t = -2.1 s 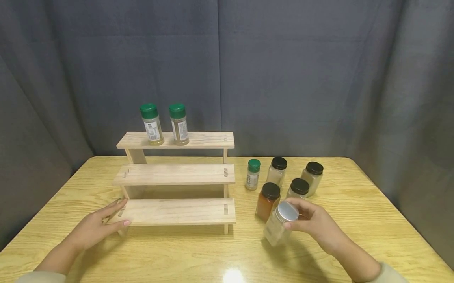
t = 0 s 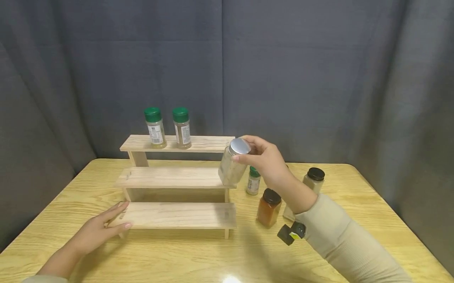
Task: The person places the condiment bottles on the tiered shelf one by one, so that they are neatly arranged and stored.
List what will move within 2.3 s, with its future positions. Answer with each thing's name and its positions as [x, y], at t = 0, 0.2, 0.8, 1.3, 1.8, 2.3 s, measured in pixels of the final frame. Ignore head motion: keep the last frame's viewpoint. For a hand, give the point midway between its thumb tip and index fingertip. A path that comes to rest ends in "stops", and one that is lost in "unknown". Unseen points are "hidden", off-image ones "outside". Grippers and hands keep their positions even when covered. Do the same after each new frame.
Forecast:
glass spice jar with silver lid: [233, 162] [230, 155] [223, 139] [220, 133] [217, 129] [215, 129]
right hand: [235, 149] [231, 143] [223, 128] [219, 120] [215, 116] [212, 114]

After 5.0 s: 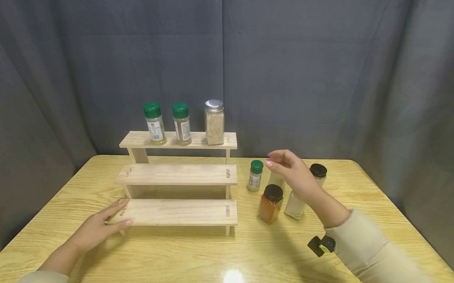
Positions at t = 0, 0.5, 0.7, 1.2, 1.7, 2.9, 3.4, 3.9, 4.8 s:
black-lidded jar of red spice: [270, 204] [270, 204] [270, 204] [270, 204] [270, 204] [271, 205] [268, 201] [260, 196] [235, 183]
right hand: [266, 157] [275, 173] [276, 177] [276, 183] [270, 190] [269, 191] [268, 188] [262, 183] [238, 169]

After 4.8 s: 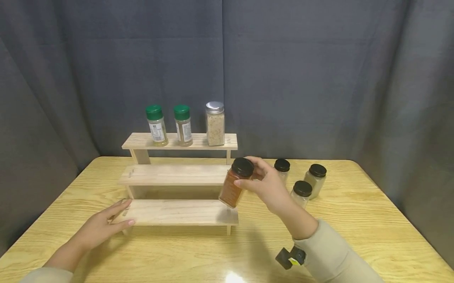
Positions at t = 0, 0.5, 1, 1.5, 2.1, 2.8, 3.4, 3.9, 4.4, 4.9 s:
black-lidded jar of red spice: [236, 182] [216, 175] [196, 166] [179, 163] [163, 160] [153, 160] stops
right hand: [239, 169] [219, 162] [200, 154] [181, 151] [164, 149] [153, 148] [154, 147] [153, 146] [153, 148] [169, 155]

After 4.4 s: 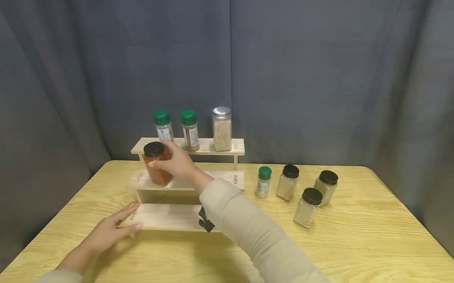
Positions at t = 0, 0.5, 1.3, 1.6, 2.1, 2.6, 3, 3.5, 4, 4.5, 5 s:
right hand: [161, 152] [176, 159] [206, 167] [230, 168] [266, 176] [304, 179] [320, 184] [318, 189] [308, 192] [304, 194] [304, 194]

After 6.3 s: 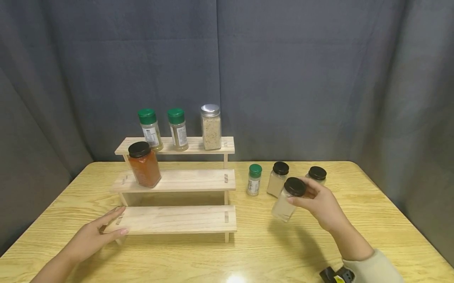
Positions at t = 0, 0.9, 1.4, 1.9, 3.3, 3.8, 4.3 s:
black-lidded jar of white powder: [288, 199] [259, 191] [236, 181] [215, 174] [184, 166] [178, 163] [178, 163]
right hand: [287, 186] [259, 177] [237, 169] [217, 161] [185, 154] [179, 151] [179, 151]

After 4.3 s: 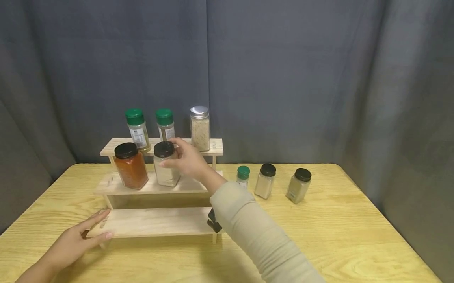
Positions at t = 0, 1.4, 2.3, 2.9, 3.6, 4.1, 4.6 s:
right hand: [167, 152] [203, 151] [265, 166] [298, 169] [307, 172] [301, 173] [297, 173]

